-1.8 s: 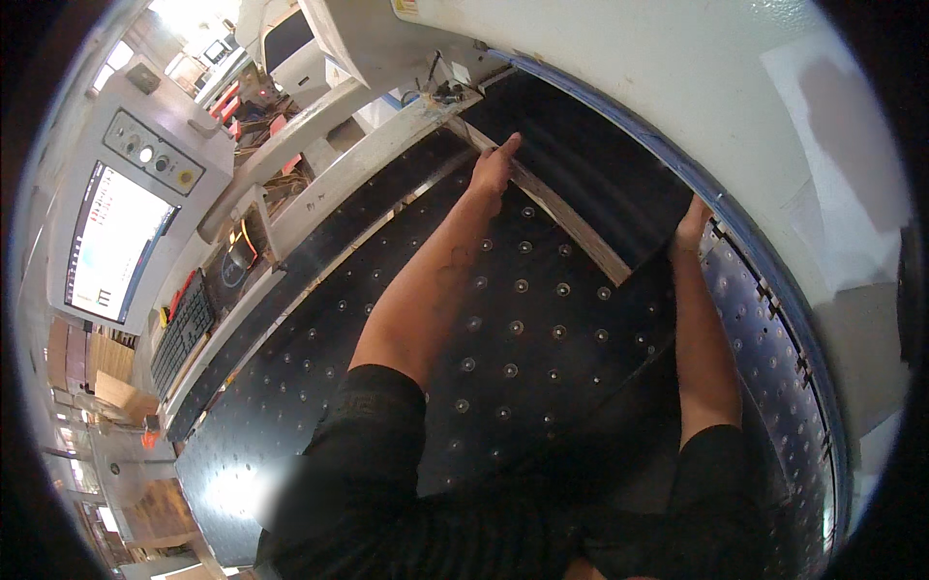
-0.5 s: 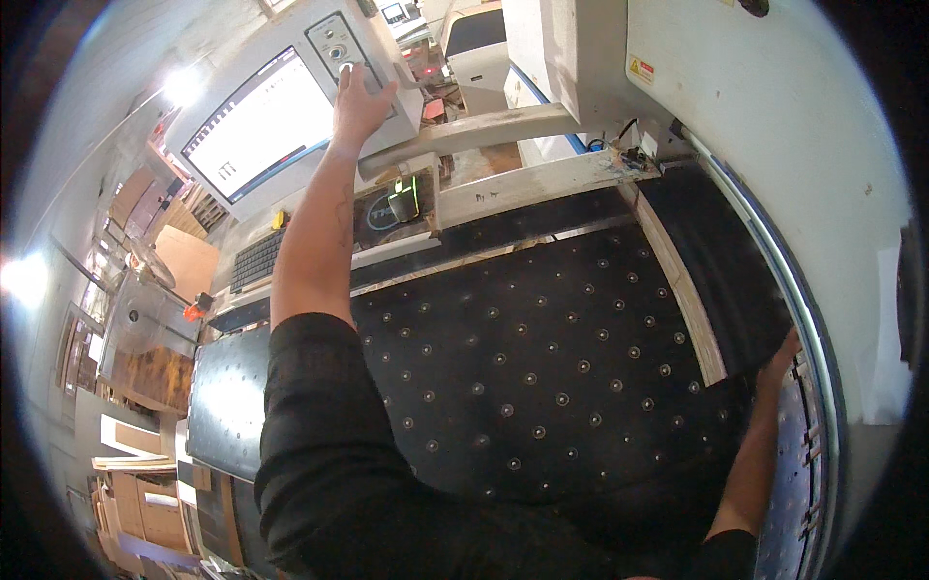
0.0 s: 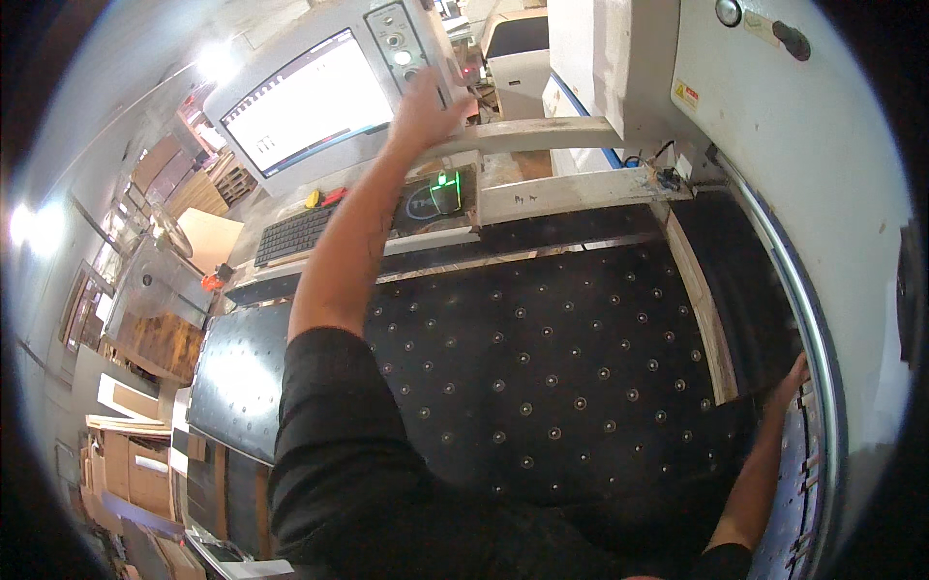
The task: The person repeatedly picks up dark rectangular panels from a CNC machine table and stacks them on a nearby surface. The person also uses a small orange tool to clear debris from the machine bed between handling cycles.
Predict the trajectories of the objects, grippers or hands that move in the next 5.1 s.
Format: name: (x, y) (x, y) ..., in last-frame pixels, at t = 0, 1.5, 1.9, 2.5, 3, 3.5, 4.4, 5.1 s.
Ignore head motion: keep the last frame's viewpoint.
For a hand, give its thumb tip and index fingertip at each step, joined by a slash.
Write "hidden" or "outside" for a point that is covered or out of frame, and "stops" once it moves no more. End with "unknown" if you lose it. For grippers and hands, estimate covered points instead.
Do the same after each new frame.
left hand: (473, 102)/(433, 71) (407, 444)/(375, 410) (421, 394)/(394, 360) unknown
right hand: (799, 354)/(806, 347) (724, 363)/(755, 376) (727, 356)/(762, 378) (669, 400)/(665, 384) (607, 521)/(609, 498) outside outside (133, 540)/(132, 542)

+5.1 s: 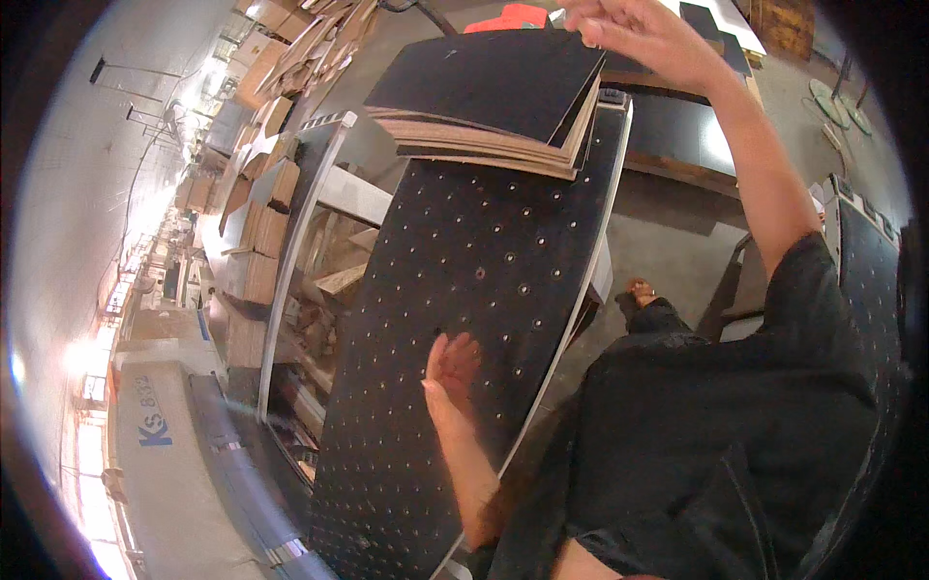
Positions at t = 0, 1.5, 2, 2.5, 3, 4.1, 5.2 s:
bunch of dark panels with a scuff mark: (491, 84) (502, 98) (488, 131) (463, 234) (465, 267) (476, 214) (451, 205)
stack of dark rectangular panels: (486, 161) (486, 161) (486, 161) (486, 161) (486, 161) (511, 106) (513, 107)
left hand: (420, 381)/(445, 337) (432, 126)/(445, 136) (421, 147)/(432, 151) (403, 274)/(414, 274) (441, 308)/(454, 313) (451, 232)/(420, 259) (444, 133)/(470, 146)
right hand: (578, 29)/(557, 14) (502, 23)/(485, 50) (498, 33)/(485, 53) (498, 45)/(483, 61) (506, 48)/(487, 61) (507, 69)/(499, 69) (496, 81)/(499, 67)

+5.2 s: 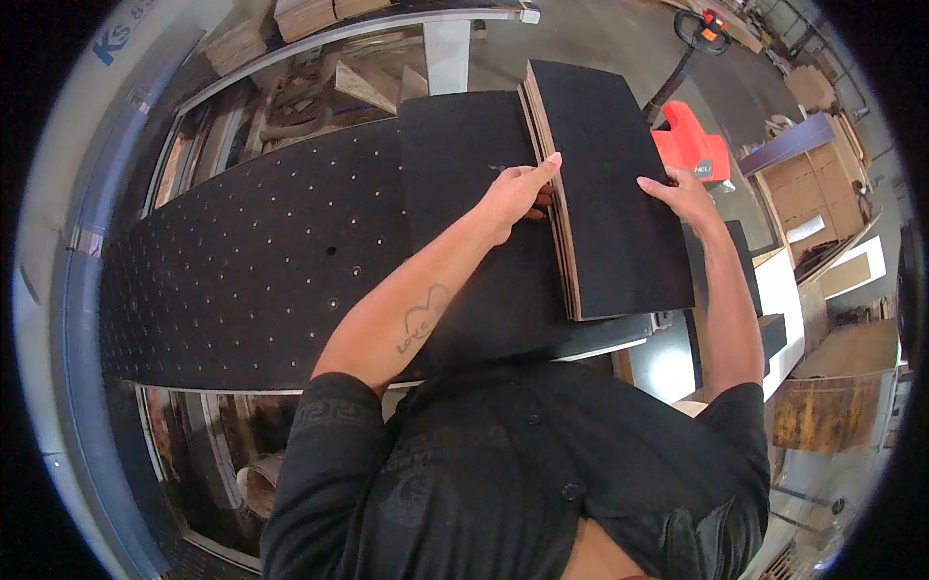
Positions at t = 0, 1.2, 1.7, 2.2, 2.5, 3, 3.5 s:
bunch of dark rectangular panels: (555, 203) (341, 253) (362, 240) stops
stack of dark rectangular panels: (617, 196) (597, 209) (595, 211) (603, 205) (612, 202) (626, 191) (600, 201)
left hand: (556, 155)/(553, 184) (288, 242)/(269, 250) (300, 226)/(277, 218) (576, 170)/(538, 154) (603, 170)/(544, 157) (608, 163)/(554, 144) (572, 178)/(519, 164)
right hand: (642, 183)/(660, 175) (649, 197)/(672, 175) (647, 202)/(662, 197) (649, 188)/(642, 191) (668, 185)/(643, 174) (696, 179)/(677, 166) (676, 184)/(657, 173)

